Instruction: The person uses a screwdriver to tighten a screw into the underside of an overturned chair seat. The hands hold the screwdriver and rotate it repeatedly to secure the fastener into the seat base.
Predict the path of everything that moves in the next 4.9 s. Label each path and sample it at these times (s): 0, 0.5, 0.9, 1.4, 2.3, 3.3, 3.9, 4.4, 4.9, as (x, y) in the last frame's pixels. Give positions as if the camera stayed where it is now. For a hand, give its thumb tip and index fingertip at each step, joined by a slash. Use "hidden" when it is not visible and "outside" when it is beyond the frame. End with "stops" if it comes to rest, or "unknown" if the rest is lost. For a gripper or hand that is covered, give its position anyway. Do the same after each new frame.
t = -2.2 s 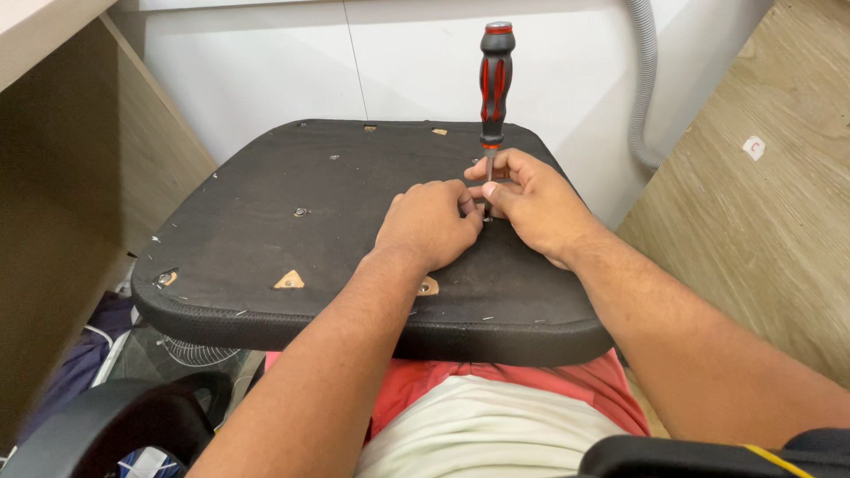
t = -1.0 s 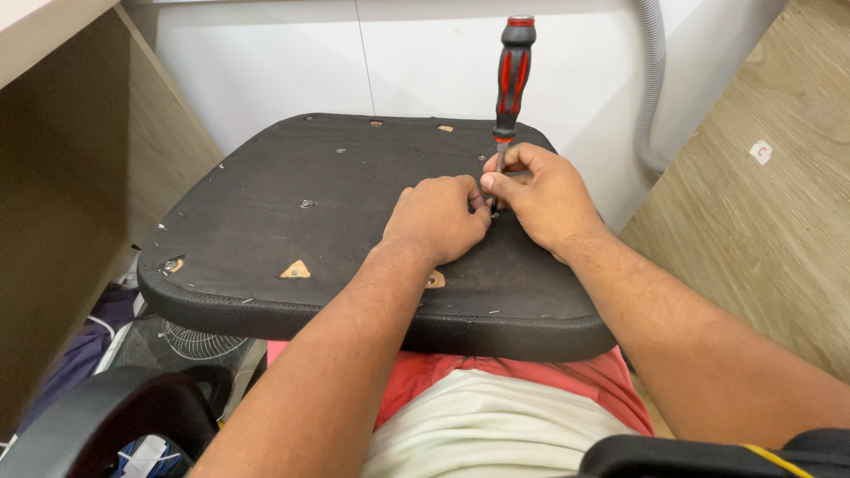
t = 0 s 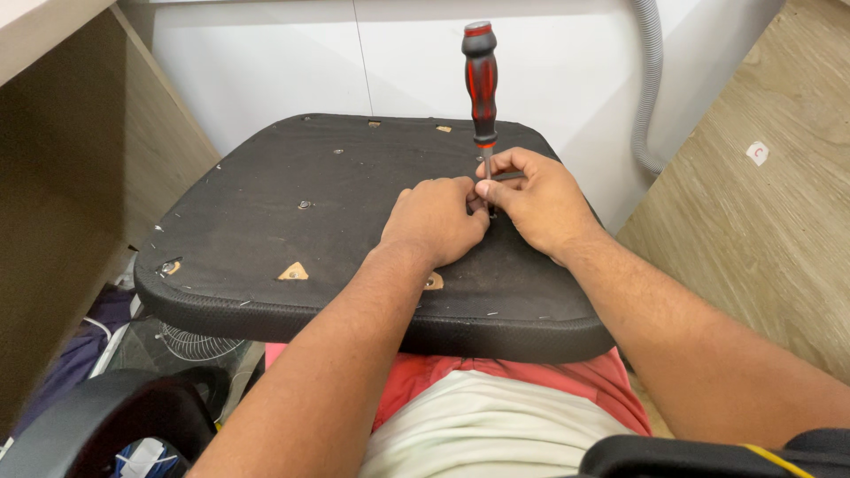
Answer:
red and black screwdriver: (483, 114) (527, 114) (505, 109) (494, 109) (524, 111) (520, 110) (523, 103) (522, 107) (514, 106)
right hand: (484, 186)/(482, 176) (491, 183)/(493, 177) (486, 180)/(477, 173) (486, 183)/(485, 176) (495, 174)/(488, 166) (491, 181)/(494, 168) (499, 163)/(488, 161) (503, 165)/(490, 159) (494, 167)/(498, 166)

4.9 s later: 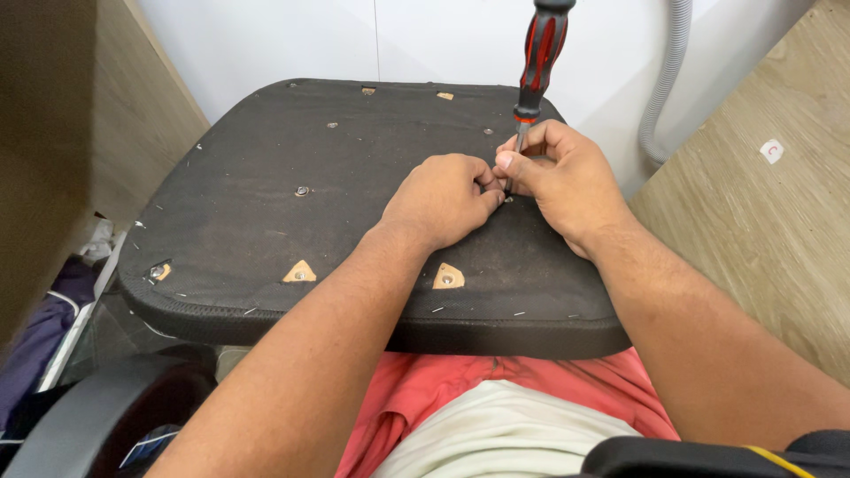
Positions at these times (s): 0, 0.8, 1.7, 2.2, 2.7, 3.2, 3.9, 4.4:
red and black screwdriver: (531, 90) (523, 95) (535, 91) (535, 91) (523, 91) (525, 89) (530, 92) (549, 83)
black padded chair seat: (385, 207) (385, 207) (385, 207) (385, 207) (385, 207) (385, 207) (393, 208) (427, 201)
left hand: (495, 198)/(486, 197) (498, 196)/(483, 201) (500, 199)/(491, 195) (492, 194)/(481, 194) (468, 192)/(463, 188) (443, 182)/(440, 183) (443, 184)/(431, 186) (487, 144)/(449, 186)
right hand: (507, 154)/(510, 153) (503, 156)/(507, 149) (514, 151)/(503, 141) (511, 157)/(504, 153) (502, 162)/(509, 154) (505, 157)/(509, 151) (506, 158)/(508, 152) (501, 139)/(509, 131)

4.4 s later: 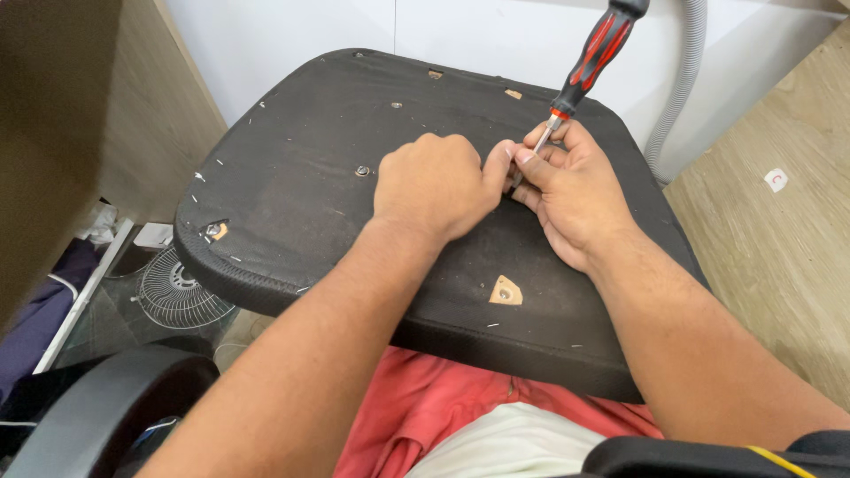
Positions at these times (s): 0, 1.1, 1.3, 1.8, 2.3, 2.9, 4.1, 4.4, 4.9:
red and black screwdriver: (571, 93) (535, 107) (528, 103) (531, 105) (532, 104) (534, 101) (539, 96) stops
black padded chair seat: (441, 204) (475, 214) stops
left hand: (504, 150)/(461, 190) (446, 201)/(430, 214) (436, 200)/(442, 191) (453, 206)/(444, 191) (425, 208)/(441, 203) (466, 219)/(471, 211) (483, 213)/(491, 204) (472, 193)/(488, 185) (461, 199)/(469, 192)
right hand: (518, 146)/(527, 139) (487, 166)/(488, 159) (482, 163)/(484, 157) (486, 166)/(485, 161) (487, 166)/(488, 159) (489, 162)/(490, 157) (490, 155)/(494, 144) stops

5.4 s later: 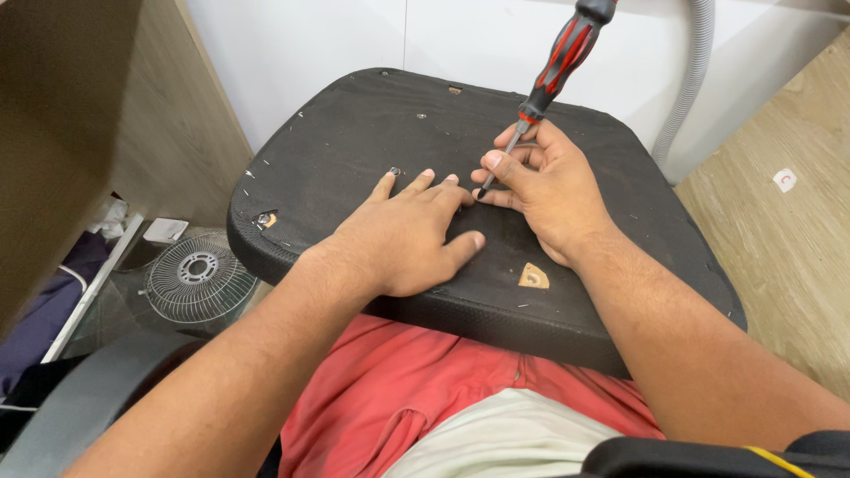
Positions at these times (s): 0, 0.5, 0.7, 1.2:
left hand: (474, 241)/(463, 192) (464, 194)/(457, 188) (467, 186)/(478, 174) (447, 191)/(436, 175)

